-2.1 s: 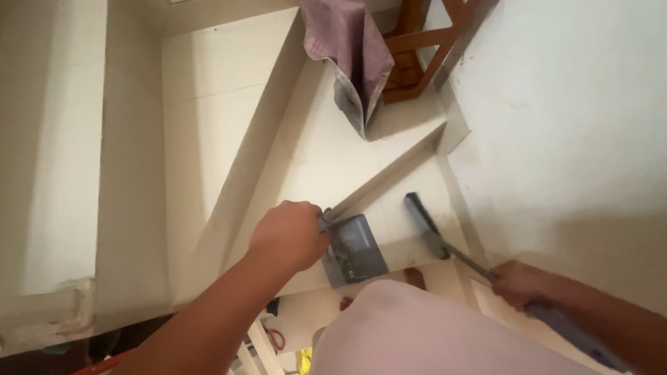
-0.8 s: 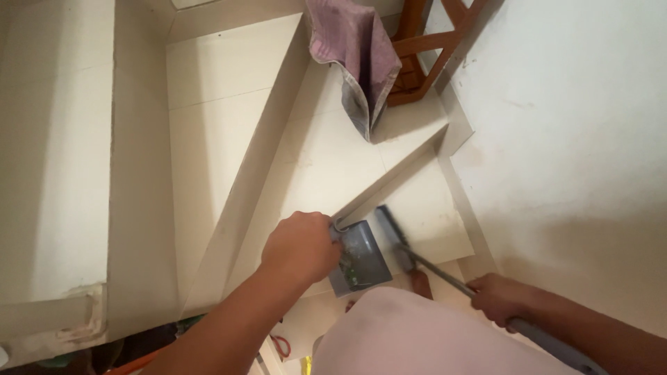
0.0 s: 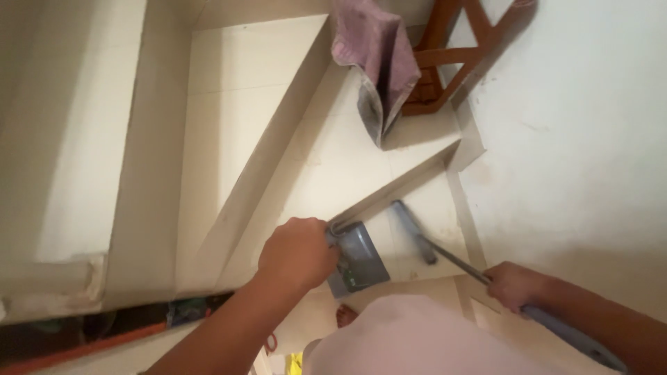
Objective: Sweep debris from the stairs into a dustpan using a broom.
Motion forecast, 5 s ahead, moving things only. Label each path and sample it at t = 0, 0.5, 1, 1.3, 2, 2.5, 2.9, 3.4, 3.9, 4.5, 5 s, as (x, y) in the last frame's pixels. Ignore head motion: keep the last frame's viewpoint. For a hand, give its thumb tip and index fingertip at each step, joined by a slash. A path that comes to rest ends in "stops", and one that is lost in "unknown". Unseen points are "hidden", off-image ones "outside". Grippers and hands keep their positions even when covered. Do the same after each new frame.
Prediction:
gray long-handled dustpan: (355, 259) (342, 268) (273, 333) outside outside (232, 288) (259, 221) (271, 208) (275, 206) (329, 147) (324, 129)
gray broom with metal shaft: (475, 274) (459, 278) (441, 252) (400, 245) (371, 230) (421, 204) (467, 191) (431, 194) (456, 191) (497, 166) (483, 140)
left hand: (333, 251)/(325, 244) (312, 255)/(306, 257) (217, 361)/(215, 352) outside outside (161, 343)/(152, 340) (197, 251)/(190, 258) (201, 235)/(192, 233) (213, 229)/(209, 224) (263, 160)/(255, 155) (265, 140)/(263, 134)
right hand: (492, 297)/(489, 293) (482, 294)/(465, 287) (478, 259)/(455, 251) (440, 247)/(420, 236) (381, 225)/(391, 226) (441, 194)/(463, 198) (490, 189)/(507, 189) (447, 186)/(457, 195) (476, 186)/(491, 191) (525, 165)/(513, 171) (498, 137)/(509, 141)

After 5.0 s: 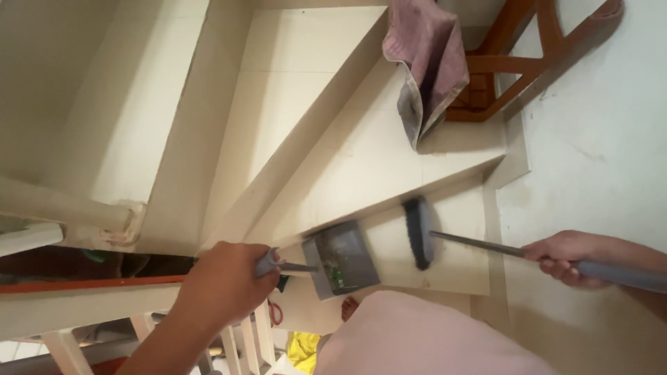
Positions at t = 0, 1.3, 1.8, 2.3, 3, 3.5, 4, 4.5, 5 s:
gray long-handled dustpan: (337, 260) (359, 265) (361, 267) (353, 269) (345, 272) (344, 271) (346, 268) (342, 268) (339, 265)
gray broom with metal shaft: (511, 251) (473, 249) (478, 288) (467, 306) (471, 312) (445, 301) (497, 293) (447, 312) (486, 318)
left hand: (275, 272)/(275, 258) (325, 256)/(318, 250) (326, 252)/(321, 248) (326, 254)/(323, 249) (328, 255)/(321, 249) (319, 251)/(314, 248) (325, 254)/(320, 247) (325, 261)/(320, 251) (319, 261)/(319, 250)
right hand: (528, 251)/(540, 260) (498, 278)/(498, 276) (495, 303)/(483, 302) (474, 325)/(473, 325) (485, 330)/(474, 315) (466, 315)/(448, 311) (513, 312)/(507, 305) (458, 328)/(449, 319) (499, 335)/(495, 329)

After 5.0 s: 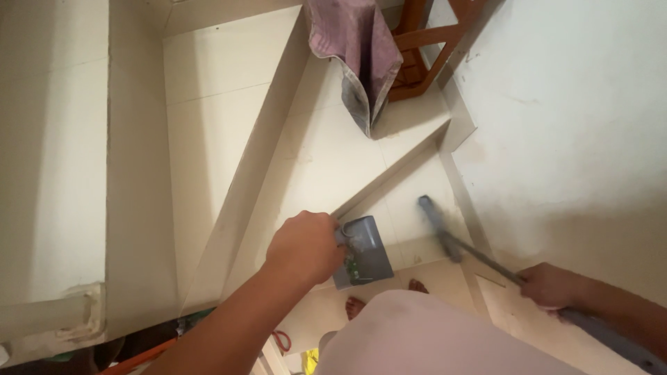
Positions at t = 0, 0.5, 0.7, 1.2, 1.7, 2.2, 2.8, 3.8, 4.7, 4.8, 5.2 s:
gray long-handled dustpan: (362, 252) (358, 251) (356, 237) (310, 234) (253, 291) outside outside outside outside outside outside
gray broom with metal shaft: (507, 274) (468, 278) (483, 256) (469, 198) (415, 177) (348, 200) (294, 210) (250, 221) (246, 280) (242, 282) (227, 273)
left hand: (339, 252)/(335, 239) (342, 248)/(329, 242) (334, 234)/(333, 224) (291, 210)/(292, 197) (209, 288)/(211, 271) outside outside outside outside outside outside
right hand: (525, 289)/(516, 283) (488, 292)/(474, 282) (512, 267)/(493, 258) (519, 198)/(499, 192) (458, 162)/(439, 159) (381, 183)/(366, 175) (318, 194)/(306, 190) (269, 214)/(267, 204) (259, 283)/(259, 268) (256, 286)/(257, 277) (235, 273)/(236, 271)

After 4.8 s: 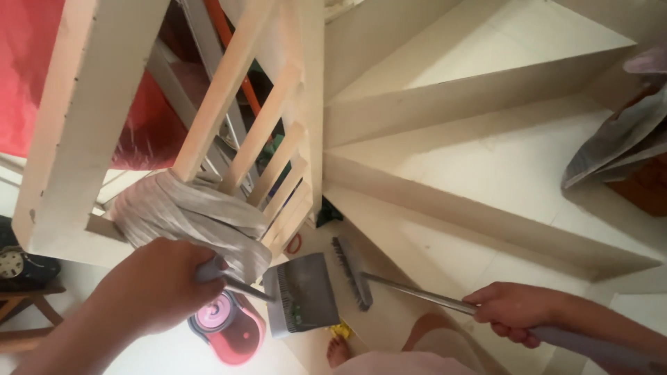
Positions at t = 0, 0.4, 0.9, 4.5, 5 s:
gray long-handled dustpan: (297, 295) (302, 302) (280, 323) (369, 228) (408, 189)
gray broom with metal shaft: (452, 303) (423, 284) (385, 289) hidden (470, 340)
left hand: (217, 287)/(210, 280) (223, 302)/(217, 296) (180, 350)/(189, 328) (302, 181)/(296, 181) (357, 140)/(351, 138)
right hand: (480, 317)/(463, 309) (438, 290)/(429, 289) (431, 312)/(425, 317) unknown

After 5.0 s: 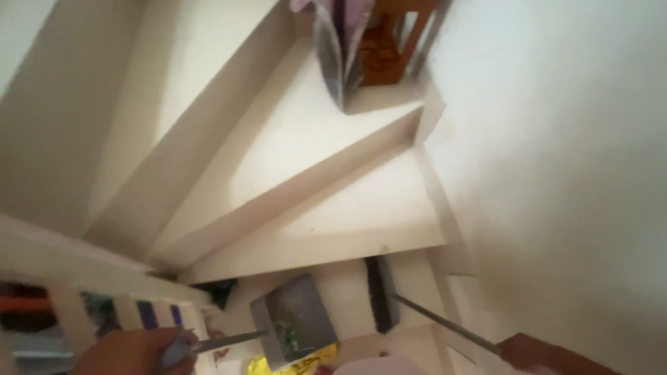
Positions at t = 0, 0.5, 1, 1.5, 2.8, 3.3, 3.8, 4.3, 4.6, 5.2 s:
gray long-handled dustpan: (291, 323) (307, 300) (308, 289) (297, 282) (274, 293) (269, 291) (270, 304) (270, 310) (268, 303) (265, 307)
gray broom with metal shaft: (459, 330) (481, 351) (466, 350) hidden (457, 333) (395, 327) (395, 330) (455, 334) (432, 333) (384, 333)
left hand: (190, 361)/(186, 348) (223, 310)/(217, 298) (241, 290)/(233, 290) (238, 276)/(232, 275) (237, 278)/(234, 274) (237, 273)/(233, 269) (244, 283)/(240, 278) (216, 289)/(211, 282) (209, 281)/(201, 271) (228, 295)/(222, 287)
right hand: (507, 368)/(505, 374) outside outside unknown

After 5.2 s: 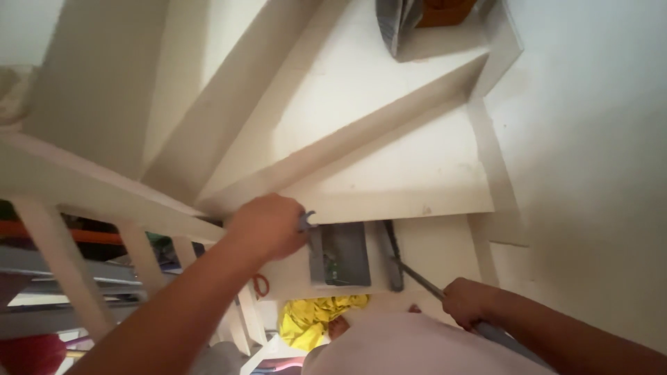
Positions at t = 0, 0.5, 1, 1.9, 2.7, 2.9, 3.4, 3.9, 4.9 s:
gray long-handled dustpan: (338, 253) (333, 270) (335, 255) (321, 273) (330, 264) (340, 270) (332, 283) (290, 293) (225, 356)
gray broom with metal shaft: (437, 292) (452, 306) (512, 296) (426, 297) (483, 307) (458, 309) (428, 315) (434, 290) (359, 285)
left hand: (302, 237)/(294, 229) (308, 241)/(305, 234) (300, 230)/(296, 220) (305, 238)/(303, 229) (309, 241)/(306, 232) (315, 245)/(310, 236) (312, 258)/(307, 248) (266, 270)/(263, 261) (180, 348)/(178, 336)
right hand: (475, 324)/(470, 316) (483, 335)/(471, 324) (533, 325)/(540, 326) (470, 334)/(459, 321) (491, 323)/(500, 329) (469, 330)/(476, 337) (461, 348)/(446, 334) (460, 313)/(462, 315) (388, 291)/(382, 291)

